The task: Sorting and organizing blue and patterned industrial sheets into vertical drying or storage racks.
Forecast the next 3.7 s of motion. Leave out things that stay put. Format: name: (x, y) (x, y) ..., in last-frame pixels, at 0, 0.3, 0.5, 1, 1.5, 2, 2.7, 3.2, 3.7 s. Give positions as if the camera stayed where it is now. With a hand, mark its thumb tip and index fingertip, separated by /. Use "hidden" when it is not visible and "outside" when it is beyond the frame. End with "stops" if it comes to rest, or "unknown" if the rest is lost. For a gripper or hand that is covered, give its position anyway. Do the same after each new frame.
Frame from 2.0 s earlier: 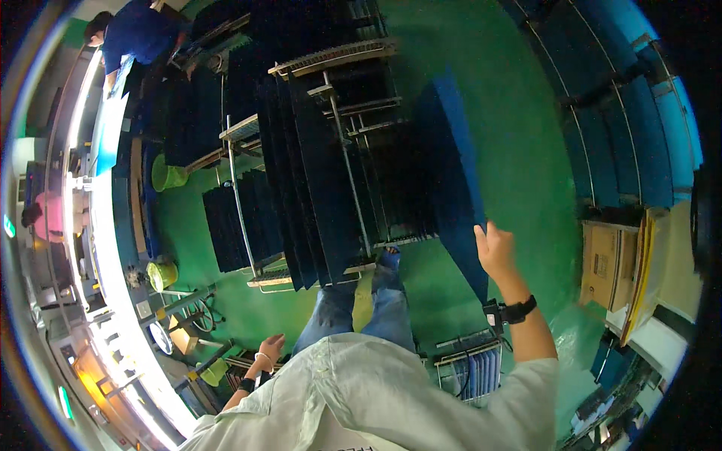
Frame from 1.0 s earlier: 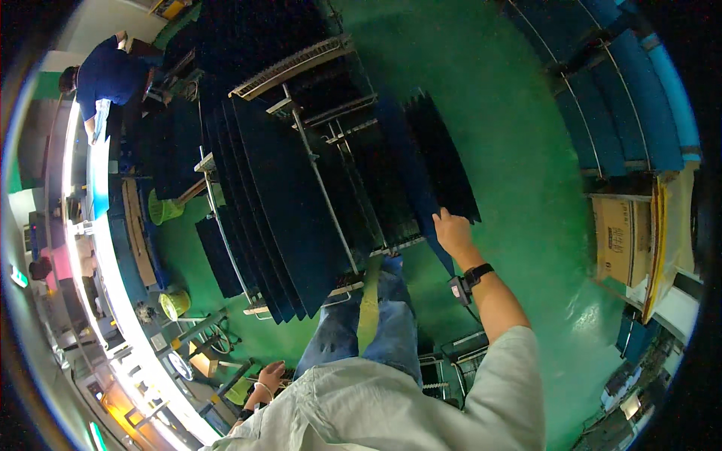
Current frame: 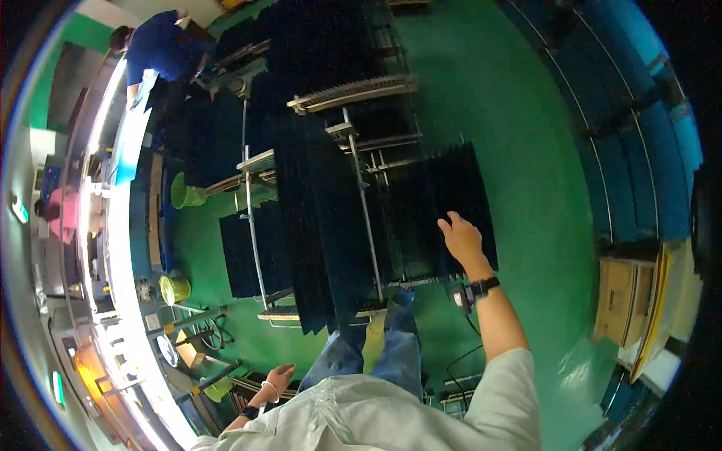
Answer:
left hand: (292, 369)/(293, 367) (304, 359)/(304, 357) (296, 364)/(297, 360) (290, 392)/(295, 387) (300, 381)/(301, 375) (282, 370)/(284, 365) (292, 393)/(294, 388) (302, 373)/(303, 371) (328, 299)/(306, 267)
right hand: (444, 220)/(454, 216) (376, 224)/(385, 210) (426, 217)/(442, 201) (448, 249)/(455, 240) (420, 242)/(425, 234) (426, 233)/(436, 209) (427, 251)/(442, 233) (380, 221)/(382, 219) (344, 220)/(357, 220)

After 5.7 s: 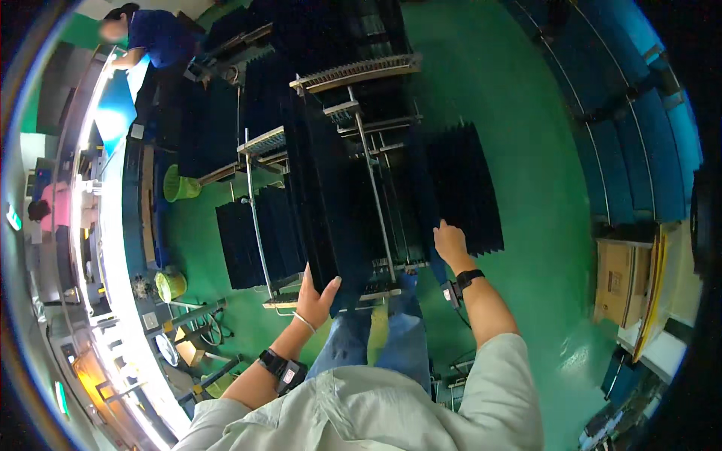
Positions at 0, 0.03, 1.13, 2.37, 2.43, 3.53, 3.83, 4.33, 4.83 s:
blue sheet: (336, 201) (336, 201) (336, 197) (485, 182) (481, 186) (464, 194) (465, 189) (464, 193) (459, 194)
left hand: (337, 281)/(312, 261) (337, 281)/(312, 262) (337, 265)/(316, 245) unknown
right hand: (434, 229)/(441, 225) (434, 228)/(441, 224) (340, 225)/(352, 207) (512, 240)/(519, 241) (508, 240)/(515, 241) (473, 223)/(477, 221) (476, 224)/(480, 222) (472, 224)/(475, 221) (468, 223)/(472, 222)

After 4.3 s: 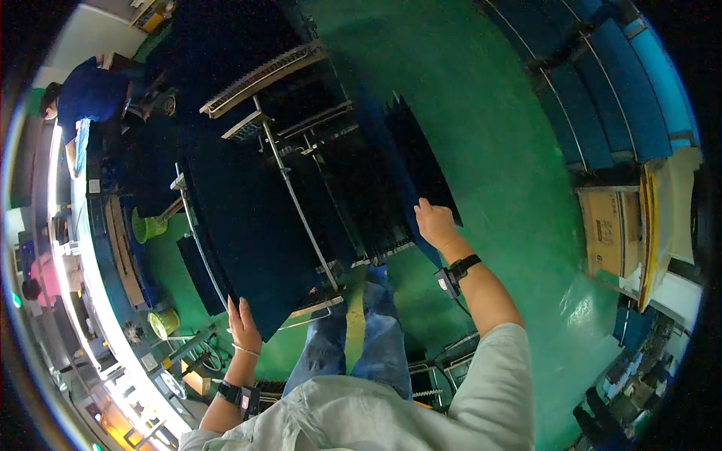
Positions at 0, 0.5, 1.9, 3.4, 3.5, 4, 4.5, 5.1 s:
blue sheet: (254, 231) (254, 231) (247, 218) (423, 151) (423, 154) (418, 164) (418, 172) (408, 165)
left hand: (242, 306)/(231, 294) (248, 303)/(235, 292) (258, 281)/(244, 263) (248, 289)/(235, 271) (246, 289)/(234, 271) (238, 296)/(228, 282) (232, 299)/(223, 290) (234, 301)/(226, 290)
right hand: (415, 209)/(420, 205) (412, 208)/(418, 205) (252, 243)/(262, 240) (466, 215)/(477, 218) (464, 213)/(475, 217) (448, 210)/(455, 210) (437, 213)/(443, 211) (429, 198)/(435, 195)

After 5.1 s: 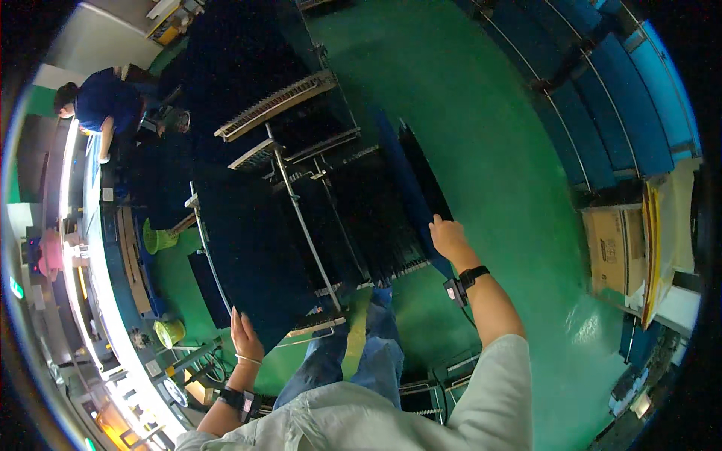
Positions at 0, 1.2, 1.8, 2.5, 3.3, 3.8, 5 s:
blue sheet: (254, 248) (254, 248) (253, 249) (209, 251) (425, 185) (410, 192) (405, 195)
left hand: (242, 317)/(235, 306) (260, 316)/(253, 298) (265, 315)/(258, 297) (285, 341)/(269, 321) (261, 376)/(240, 364) (264, 377)/(243, 363) (259, 383)/(241, 364)
right hand: (430, 224)/(436, 221) (416, 225)/(431, 201) (244, 289)/(257, 271) (201, 329)/(223, 312) (455, 252)/(471, 258) (436, 243)/(445, 240) (426, 237)/(434, 237)

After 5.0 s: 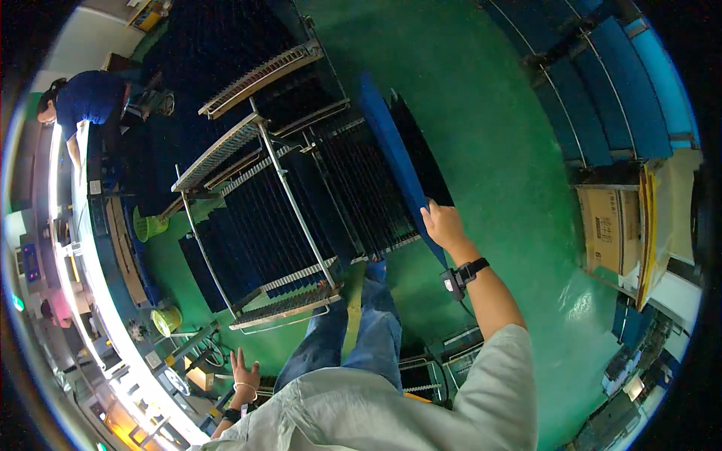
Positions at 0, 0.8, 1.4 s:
right hand: (421, 210)/(428, 210) (414, 208)/(421, 201) (398, 190)/(409, 181)

